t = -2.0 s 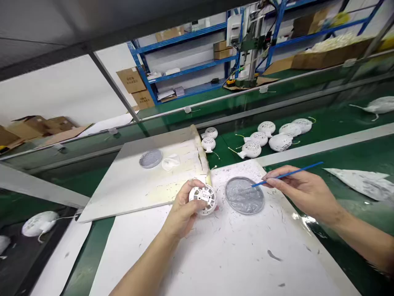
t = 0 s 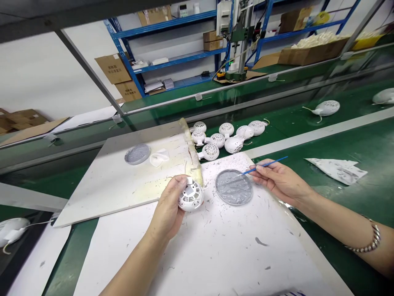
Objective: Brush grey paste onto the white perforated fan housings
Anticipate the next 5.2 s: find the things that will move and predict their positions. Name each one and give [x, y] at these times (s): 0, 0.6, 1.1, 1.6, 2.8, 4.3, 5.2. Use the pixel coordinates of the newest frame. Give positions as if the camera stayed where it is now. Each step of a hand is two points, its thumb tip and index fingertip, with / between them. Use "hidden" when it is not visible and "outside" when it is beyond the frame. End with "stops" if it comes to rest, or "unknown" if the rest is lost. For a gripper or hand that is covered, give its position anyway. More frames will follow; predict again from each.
blue paintbrush: [257, 169] [252, 176] [264, 190] [272, 214] [286, 173] [250, 173] [263, 169]
white perforated fan housing: [191, 196] [193, 210] [195, 211] [200, 212] [64, 170] outside hidden
white perforated fan housing: [211, 152] [211, 152] [211, 152] [211, 152] [211, 152] [198, 178] [204, 197]
left hand: [189, 178]/[190, 181] [192, 180]/[200, 188] [205, 199]/[203, 188] [211, 210]/[205, 193] [88, 165]/[80, 165] [192, 163]/[196, 165] [204, 175]/[201, 182]
right hand: [255, 165]/[257, 167] [250, 171]/[252, 176] [242, 192]/[246, 195] [254, 207]/[246, 207] [271, 172]/[261, 163] [253, 167]/[254, 170] [261, 166]/[260, 169]

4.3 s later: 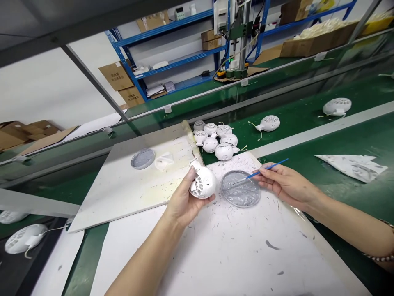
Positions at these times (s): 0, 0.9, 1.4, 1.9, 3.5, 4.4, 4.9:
blue paintbrush: [257, 173] [270, 170] [294, 227] hidden [298, 187] [257, 175] [253, 171]
white perforated fan housing: [203, 183] [209, 202] [214, 211] [222, 223] [114, 165] [73, 190] [73, 190]
white perforated fan housing: [224, 151] [224, 151] [224, 151] [224, 151] [224, 151] [224, 139] [193, 160]
left hand: [196, 166]/[200, 168] [208, 178]/[206, 185] [214, 182]/[213, 191] [223, 190]/[226, 199] [125, 161]/[110, 159] [224, 150]/[229, 139] [196, 163]/[187, 147]
right hand: [259, 168]/[261, 170] [267, 167]/[267, 170] [273, 221]/[259, 222] unknown

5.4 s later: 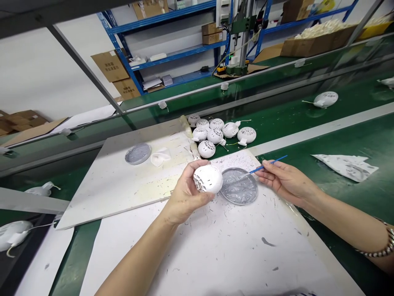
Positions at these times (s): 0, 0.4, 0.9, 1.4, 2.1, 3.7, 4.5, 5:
blue paintbrush: [260, 169] [266, 165] [264, 164] [269, 165] [291, 197] [301, 165] [256, 175] [253, 171]
white perforated fan housing: [208, 179] [196, 180] [167, 182] [205, 208] [213, 222] [85, 161] [43, 185] [43, 185]
white perforated fan housing: [206, 149] [206, 149] [206, 149] [206, 149] [206, 149] [206, 149] [209, 148] [179, 152]
left hand: [217, 196]/[208, 163] [196, 171]/[190, 165] [182, 179]/[171, 162] [225, 219]/[216, 186] [214, 196]/[223, 197] [110, 154]/[96, 157] [217, 156]/[208, 139] [177, 140]/[176, 141]
right hand: [261, 161]/[263, 165] [265, 158]/[267, 162] [263, 159]/[266, 163] [268, 159]/[270, 163] [271, 199]/[273, 200] [281, 168]/[279, 167] [246, 178]/[245, 181] [251, 167]/[252, 170]

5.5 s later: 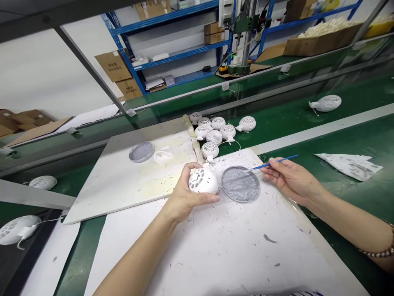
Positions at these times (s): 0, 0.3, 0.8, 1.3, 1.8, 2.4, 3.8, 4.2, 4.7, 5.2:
blue paintbrush: [266, 165] [269, 166] [269, 169] [285, 195] [305, 213] [281, 221] [280, 242] [292, 188] [269, 167] [255, 168]
white perforated fan housing: [203, 182] [209, 190] [214, 199] [214, 207] [213, 209] [234, 246] [229, 215] [117, 158] [61, 177] [61, 177]
white perforated fan housing: [210, 150] [210, 150] [210, 150] [210, 150] [210, 150] [210, 150] [210, 150] [210, 150] [212, 149] [195, 138]
left hand: [218, 198]/[202, 168] [222, 203]/[211, 172] [220, 190]/[218, 185] [211, 181]/[221, 188] [210, 179]/[222, 191] [242, 220]/[247, 221] [236, 220]/[233, 196] [129, 160]/[121, 154] [214, 147]/[202, 139] [196, 130]/[196, 132]
right hand: [266, 159]/[268, 163] [268, 162]/[269, 163] [269, 163]/[269, 167] [267, 200]/[263, 199] [302, 215]/[297, 217] [257, 219]/[239, 220] [272, 242]/[236, 232] [282, 183]/[266, 180] [261, 169]/[257, 171] [247, 169]/[246, 173]

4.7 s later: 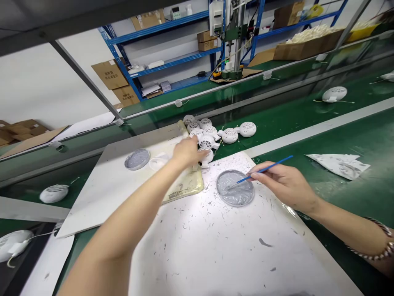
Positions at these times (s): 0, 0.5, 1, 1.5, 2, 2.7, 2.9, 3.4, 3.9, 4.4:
blue paintbrush: [260, 171] [246, 172] [248, 170] [271, 162] [265, 161] [258, 163] [254, 166] [278, 232] [291, 198] [261, 225]
white perforated fan housing: [205, 155] [188, 144] [169, 167] [182, 179] [173, 180] [199, 201] [204, 209] [205, 210] [206, 219] [218, 232]
left hand: [208, 152]/[196, 144] [189, 136]/[189, 138] [165, 158]/[169, 155] [193, 189]/[189, 171] [175, 178]/[173, 167] [202, 187]/[205, 188] [199, 181]/[210, 193] [200, 180]/[212, 192] [201, 182]/[218, 199] [215, 199]/[232, 211]
right hand: [251, 173]/[249, 175] [239, 174]/[239, 177] [247, 164]/[248, 168] [264, 161]/[263, 163] [264, 156]/[265, 159] [261, 160]/[263, 160] [254, 159]/[256, 162] [257, 226]/[240, 229] [285, 200]/[272, 202] [240, 218]/[229, 222]

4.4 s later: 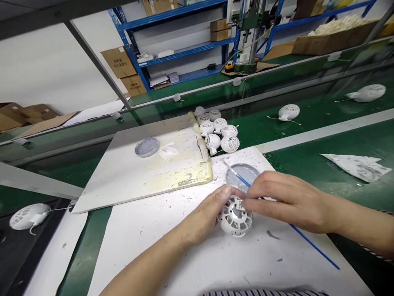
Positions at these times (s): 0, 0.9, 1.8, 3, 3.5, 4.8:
blue paintbrush: [280, 213] [294, 225] [288, 198] [261, 168] [264, 163] [289, 171]
white perforated fan housing: [235, 216] [237, 208] [155, 156] hidden hidden hidden
white perforated fan housing: [212, 141] [212, 141] [212, 141] [193, 137] [208, 164] [224, 195]
left hand: [231, 187]/[245, 200] [253, 227]/[242, 188] [158, 159]/[154, 148] [187, 121]/[190, 128] [213, 171]/[186, 142] [220, 168]/[220, 179]
right hand: [258, 206]/[245, 208] [276, 216]/[249, 214] [285, 189]/[265, 184] [253, 170]/[250, 172] [264, 157]/[263, 161] [271, 176]/[268, 172]

